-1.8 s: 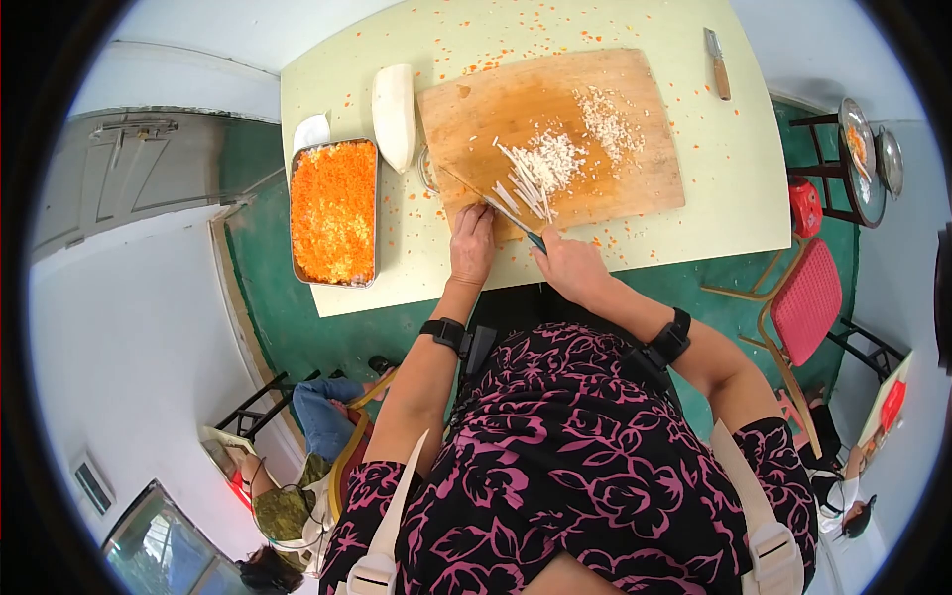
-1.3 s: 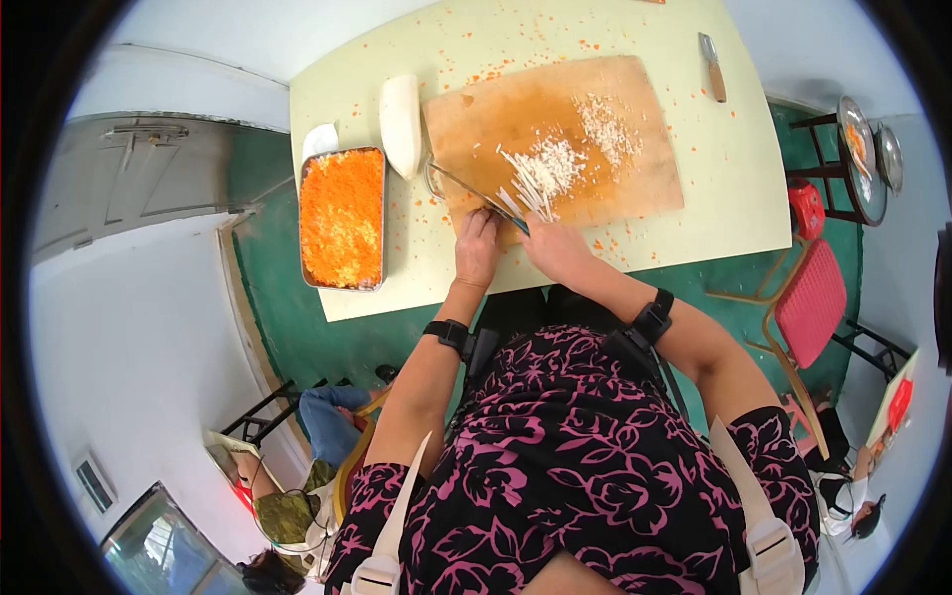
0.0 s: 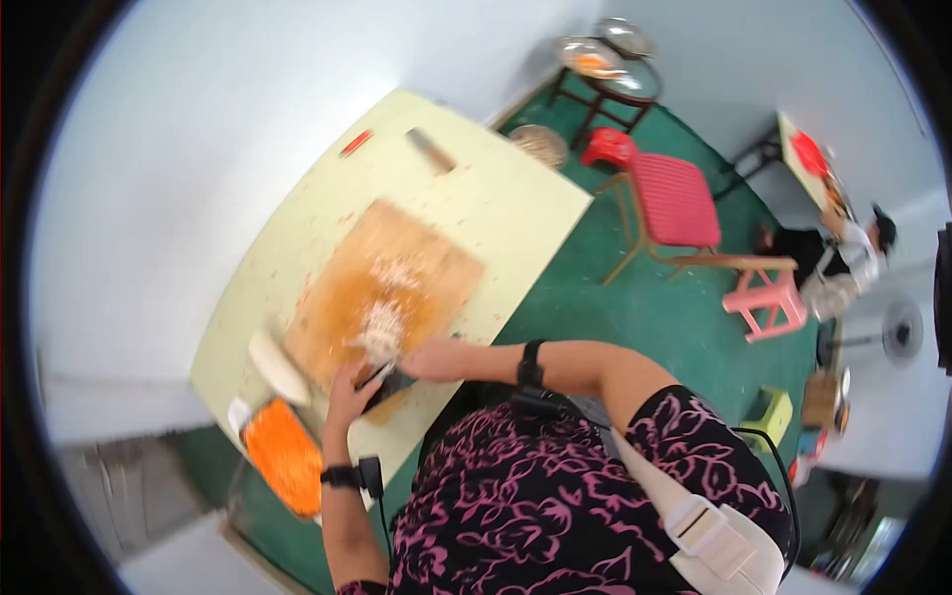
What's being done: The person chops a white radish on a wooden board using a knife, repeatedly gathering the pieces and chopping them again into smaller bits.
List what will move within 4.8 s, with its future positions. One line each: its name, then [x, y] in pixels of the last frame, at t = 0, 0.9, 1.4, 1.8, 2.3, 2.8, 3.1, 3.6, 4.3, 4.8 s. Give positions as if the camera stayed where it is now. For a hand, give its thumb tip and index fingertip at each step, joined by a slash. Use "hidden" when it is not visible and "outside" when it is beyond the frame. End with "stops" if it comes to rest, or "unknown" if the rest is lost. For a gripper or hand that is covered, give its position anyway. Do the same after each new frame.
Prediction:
large kitchen knife with dark green handle: [387, 388] [371, 393] [384, 403] [412, 352] [407, 329] [413, 329] [412, 329] [410, 342] [426, 317] [424, 316]
bunch of white radish strips: [372, 357] [375, 355] [381, 355] [379, 353] [388, 355] [388, 355] [389, 355] [387, 359] [398, 339] [383, 360]
left hand: [377, 385]/[367, 360] [369, 370]/[372, 368] [362, 366]/[363, 365] [343, 362]/[344, 363] [377, 361]/[374, 346] [379, 368]/[371, 342] [383, 366]/[373, 351] [376, 369]/[369, 364] [403, 344]/[403, 340] [371, 363]/[366, 360]
right hand: [418, 371]/[416, 365] [409, 376]/[414, 368] [423, 393]/[423, 383] [451, 378]/[462, 366] [447, 360]/[459, 349] [450, 359]/[461, 346] [450, 358]/[461, 346] [446, 368]/[457, 355] [460, 354]/[473, 344] [455, 353]/[469, 344]

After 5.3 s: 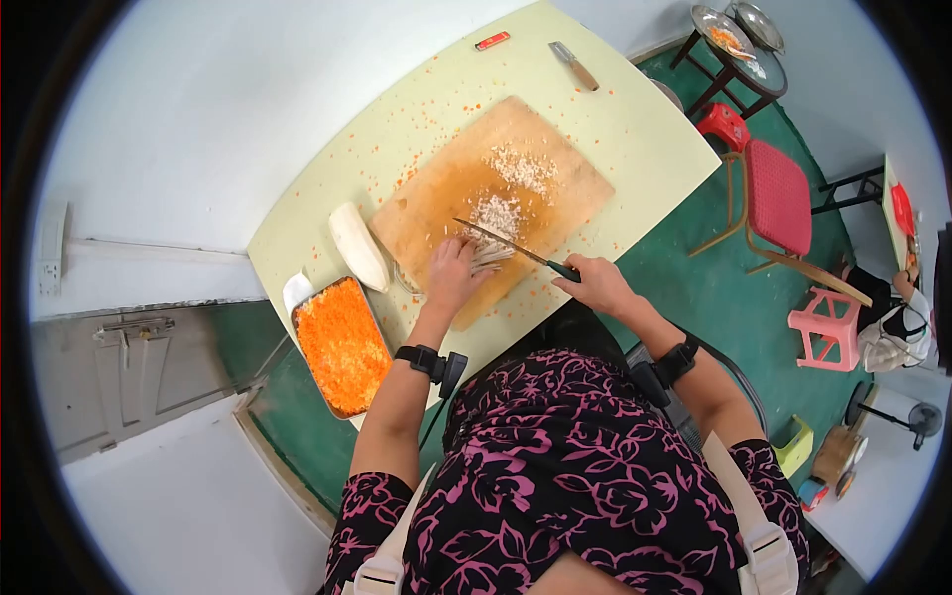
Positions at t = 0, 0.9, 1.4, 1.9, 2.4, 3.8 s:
large kitchen knife with dark green handle: [519, 248] [517, 239] [526, 234] [540, 226] [551, 231] [551, 224]
left hand: [488, 273]/[474, 243] [483, 245]/[481, 241] [477, 240]/[474, 240] [471, 256]/[468, 256] [485, 235]/[480, 235] [510, 239]/[508, 236]
right hand: [557, 283]/[569, 273] [553, 272]/[565, 263] [560, 271]/[573, 263] [570, 268]/[580, 265] [579, 273]/[589, 270] [578, 267]/[588, 260]

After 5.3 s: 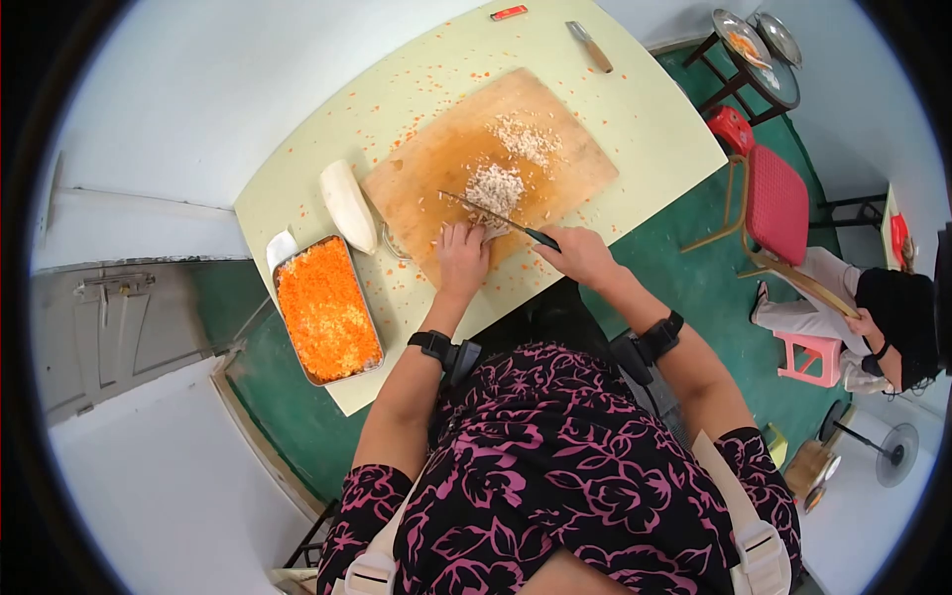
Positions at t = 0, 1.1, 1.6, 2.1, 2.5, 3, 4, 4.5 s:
large kitchen knife with dark green handle: [503, 220] [507, 206] [507, 218] [502, 219] [494, 213] [494, 205] [489, 198] [496, 184]
bunch of white radish strips: [491, 231] [482, 221] [478, 222] [476, 223] [476, 219] [477, 217] [471, 212] [471, 211]
left hand: [485, 243]/[481, 229] [483, 237]/[468, 216] [473, 234]/[466, 220] [477, 238]/[470, 222] [476, 233]/[470, 222] [472, 238]/[468, 219] [468, 222]/[466, 212] [469, 224]/[467, 214]
right hand: [537, 249]/[548, 241] [540, 245]/[552, 241] [539, 254]/[551, 249] [534, 256]/[543, 248] [528, 253]/[534, 236] [529, 250]/[538, 234] [523, 244]/[529, 225] [527, 230]/[535, 216]

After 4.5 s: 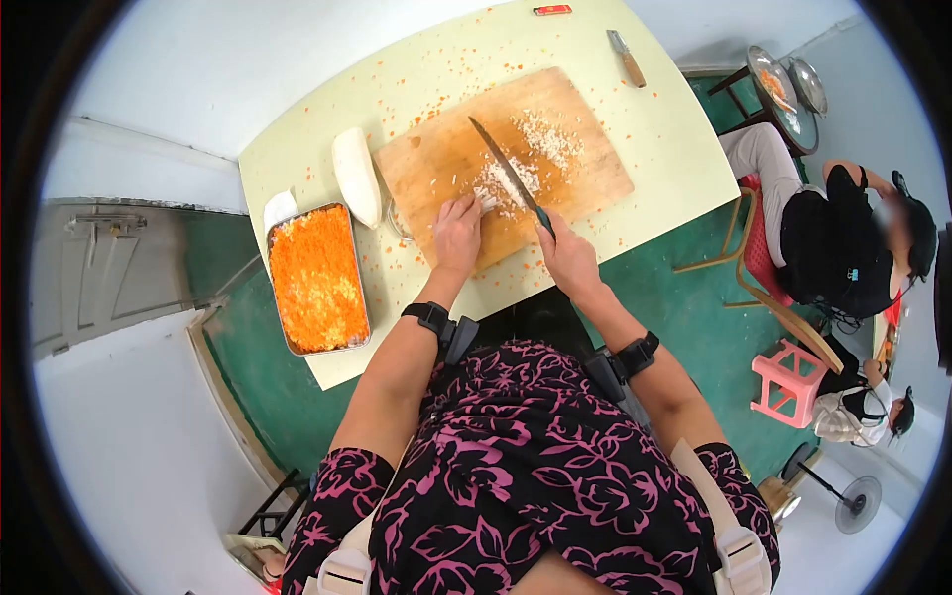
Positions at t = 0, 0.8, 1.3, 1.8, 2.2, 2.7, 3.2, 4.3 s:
large kitchen knife with dark green handle: [515, 178] [518, 179] [528, 176] [517, 178] [514, 183] [574, 195] [543, 183] [565, 172]
right hand: [539, 230]/[548, 216] [540, 228]/[547, 213] [547, 224]/[555, 210] [538, 225]/[547, 209] [536, 230]/[546, 215] [584, 249]/[589, 244] [565, 232]/[572, 225] [578, 223]/[583, 217]

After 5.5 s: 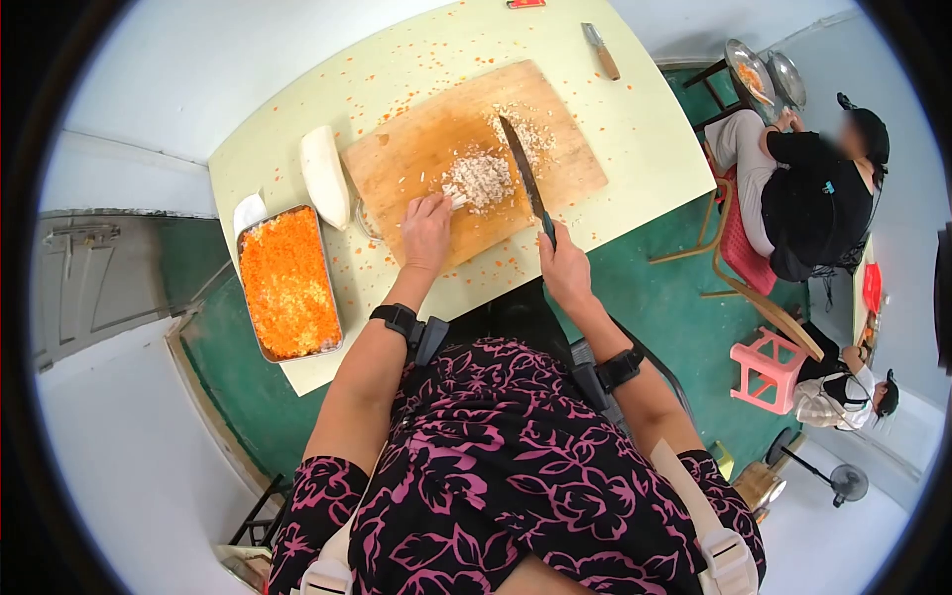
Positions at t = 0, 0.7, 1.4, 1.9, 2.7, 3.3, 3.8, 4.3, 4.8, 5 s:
large kitchen knife with dark green handle: [530, 181] [523, 172] [501, 160] [516, 155] [489, 165] [499, 180] [486, 192] [469, 194] [462, 191] [462, 184]
bunch of white radish strips: [454, 199] [454, 198] [454, 199] [454, 197] [452, 198] [437, 210] [454, 197] stops
left hand: [449, 213]/[449, 200] [449, 212]/[449, 199] [449, 212]/[449, 200] [449, 212]/[449, 201] [449, 211]/[451, 203] [408, 180]/[398, 171] [446, 203]/[441, 192] [445, 214]/[443, 200] stops
right hand: [542, 235]/[552, 222] [533, 224]/[543, 213] [523, 215]/[534, 201] [538, 210]/[549, 192] [513, 215]/[524, 204] [526, 230]/[532, 219] [516, 244]/[524, 230] [497, 249]/[503, 215] [490, 245]/[494, 206] [490, 242]/[493, 204]

